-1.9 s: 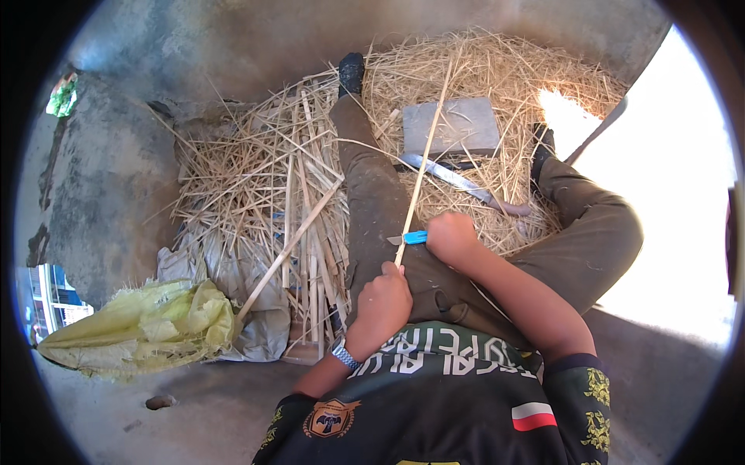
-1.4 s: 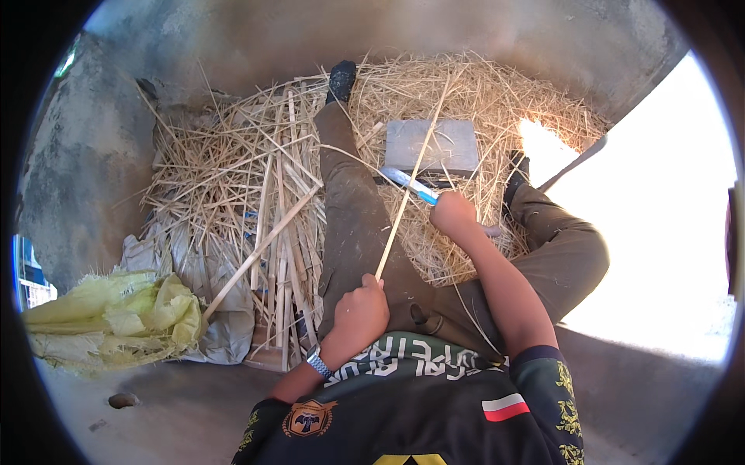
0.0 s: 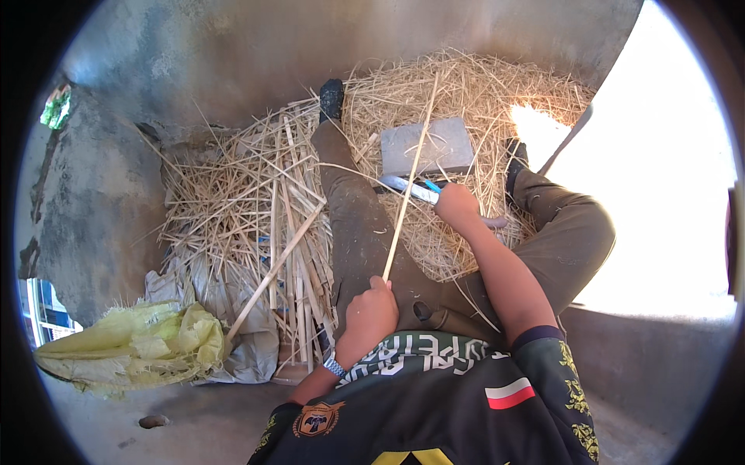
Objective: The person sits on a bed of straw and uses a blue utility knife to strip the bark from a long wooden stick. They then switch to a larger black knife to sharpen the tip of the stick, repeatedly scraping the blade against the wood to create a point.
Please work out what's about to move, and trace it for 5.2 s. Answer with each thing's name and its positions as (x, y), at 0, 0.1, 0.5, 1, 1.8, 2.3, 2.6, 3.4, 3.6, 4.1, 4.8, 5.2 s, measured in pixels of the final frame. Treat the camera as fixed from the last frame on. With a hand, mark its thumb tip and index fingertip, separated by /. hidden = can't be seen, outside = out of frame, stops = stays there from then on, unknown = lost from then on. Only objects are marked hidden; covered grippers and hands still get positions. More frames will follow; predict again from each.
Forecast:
long thin wooden stick: (411, 181) (411, 177) (408, 181) (410, 175) (431, 180) (435, 193) (440, 193) (434, 190) stops
blue utility knife: (433, 186) (431, 192) (409, 225) (420, 185) (441, 189) (461, 182) (427, 223) (421, 238) (418, 240) (421, 243) (427, 222) (428, 215)
right hand: (444, 205)/(447, 202) (441, 205)/(444, 202) (424, 233)/(427, 233) (434, 199)/(436, 196) (443, 203)/(447, 203) (453, 199)/(457, 202) (446, 234)/(448, 230) (441, 248)/(444, 247) (440, 245)/(442, 244) (438, 247)/(440, 246) (445, 232)/(448, 230) (454, 219)/(456, 217)

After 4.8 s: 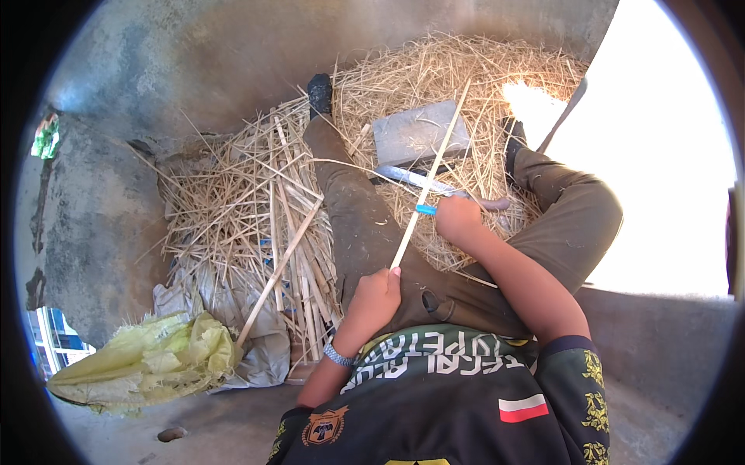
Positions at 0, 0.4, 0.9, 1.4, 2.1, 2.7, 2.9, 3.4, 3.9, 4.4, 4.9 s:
long thin wooden stick: (431, 177) (428, 177) (420, 201) (414, 203) (417, 204) (423, 206) (428, 194) (415, 205) (418, 203) (419, 206) (427, 207)
blue utility knife: (426, 210) (427, 203) (423, 207) (415, 229) (440, 187) (437, 192) (451, 173) (424, 198) (445, 172) (442, 180) (464, 159)
left hand: (398, 270)/(391, 284) (399, 266)/(392, 281) (392, 271)/(387, 294) (380, 259)/(376, 282) (384, 258)/(377, 280) (400, 266)/(394, 285) (401, 272)/(394, 290) (384, 258)/(380, 281) (389, 256)/(385, 279) (384, 265)/(380, 289) (372, 297)/(367, 324)
right hand: (446, 220)/(449, 217) (454, 205)/(456, 204) (442, 216)/(444, 216) (433, 233)/(437, 233) (456, 202)/(458, 201) (453, 203)/(455, 202) (467, 193)/(468, 192) (439, 209)/(442, 204) (460, 185)/(461, 184) (452, 195)/(456, 191) (478, 174)/(480, 175)

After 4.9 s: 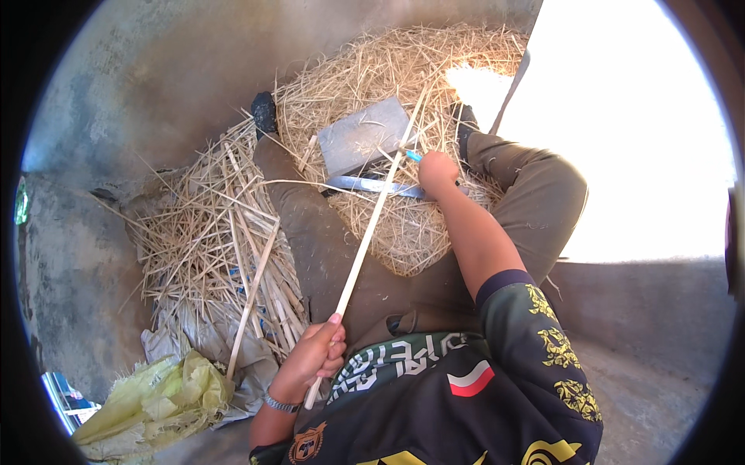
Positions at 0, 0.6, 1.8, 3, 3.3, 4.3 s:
long thin wooden stick: (375, 217) (325, 235) (339, 206) (327, 174) (324, 208) (338, 185)
blue utility knife: (413, 156) (448, 171) (435, 183) (334, 225) (348, 234) (366, 199)
left hand: (337, 317)/(337, 344) (312, 276)/(300, 252) (334, 257)/(322, 237) (318, 283)/(330, 280) (327, 270)/(338, 275) (343, 266)/(341, 274)
right hand: (429, 169)/(432, 169) (439, 157)/(440, 162) (426, 168)/(429, 173) (334, 230)/(347, 227) (357, 240)/(366, 236) (369, 206)/(381, 205)

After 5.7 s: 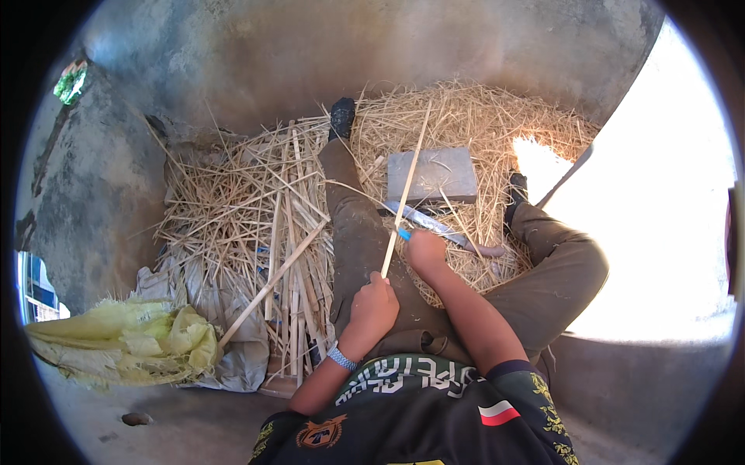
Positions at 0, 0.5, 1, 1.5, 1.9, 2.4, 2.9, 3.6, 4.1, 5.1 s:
long thin wooden stick: (404, 198) (408, 199) (412, 218) (412, 225) (399, 223) (402, 224) (402, 225) (429, 224) (405, 150) (443, 153)
blue utility knife: (405, 235) (407, 224) (416, 233) (441, 207) (404, 237) (406, 232) (411, 215) (453, 193) (421, 177) (432, 228)
left hand: (388, 278)/(382, 284) (389, 284)/(380, 292) (387, 265)/(385, 285) (385, 275)/(382, 297) (378, 265)/(375, 287) (375, 268)/(371, 289) (379, 272)/(376, 293) (376, 307)/(372, 332) (375, 295)/(379, 325) (397, 310)/(390, 325)
right hand: (410, 244)/(416, 244) (418, 234)/(422, 236) (416, 237)/(423, 238) (440, 220)/(444, 222) (403, 238)/(406, 236) (406, 233)/(412, 232) (411, 224)/(420, 223) (443, 193)/(447, 198) (423, 170)/(432, 170) (441, 202)/(455, 208)

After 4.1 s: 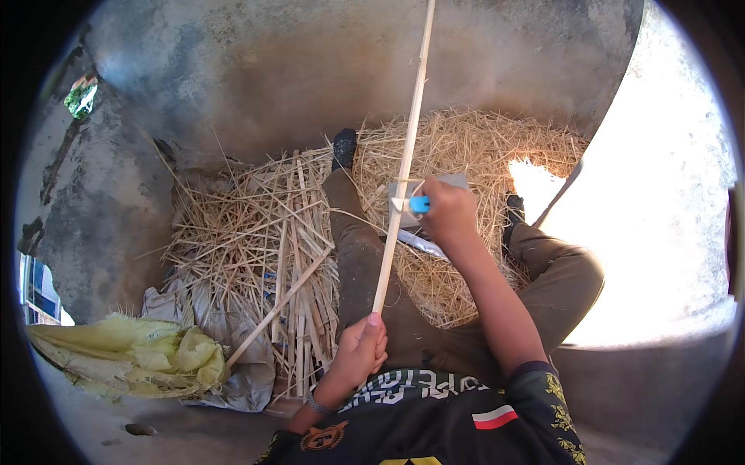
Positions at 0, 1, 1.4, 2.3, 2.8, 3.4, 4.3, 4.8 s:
long thin wooden stick: (403, 180) (437, 182) (451, 179) (449, 189) (457, 206) (381, 216) (338, 228) (403, 219)
blue utility knife: (418, 205) (429, 252) (474, 145) (461, 185) (473, 219) (423, 309) (435, 246) (407, 275)
left hand: (377, 315)/(381, 343) (398, 328)/(392, 343) (398, 334)/(390, 348) (401, 328)/(393, 340) (407, 330)/(401, 343) (385, 286)/(399, 287) (336, 287)/(355, 292) (384, 311)/(395, 315)
right hand: (420, 198)/(428, 198) (437, 228)/(450, 232) (471, 161)/(479, 162) (466, 189)/(474, 189) (481, 220)/(488, 221) (424, 282)/(434, 281) (431, 261)/(444, 252) (408, 290)/(429, 278)

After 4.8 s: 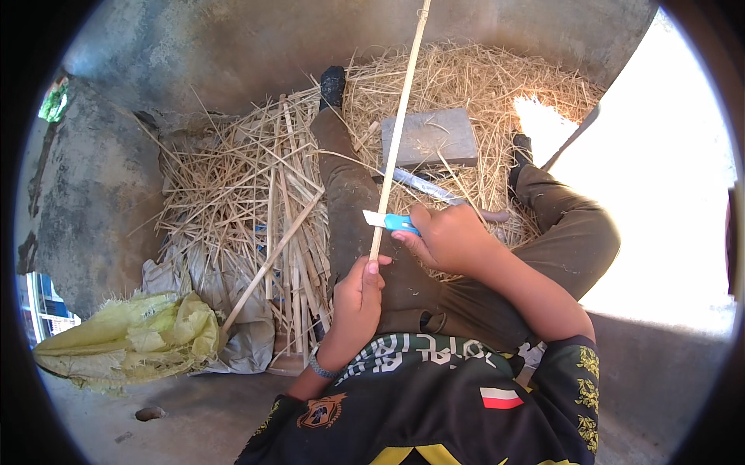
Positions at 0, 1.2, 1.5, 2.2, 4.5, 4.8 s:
long thin wooden stick: (392, 157) (401, 164) (400, 160) (415, 165) (253, 65) (266, 40)
blue utility knife: (399, 222) (390, 248) (412, 177) (416, 196) (450, 152) (373, 162)
left hand: (374, 264)/(387, 268) (374, 274)/(375, 286) (377, 275)/(376, 287) (379, 282)/(374, 297) unknown
right hand: (400, 239)/(426, 224) (396, 253)/(423, 242) (407, 202)/(434, 200) (418, 203)/(441, 201) (452, 161)/(457, 182) (385, 174)/(379, 208)

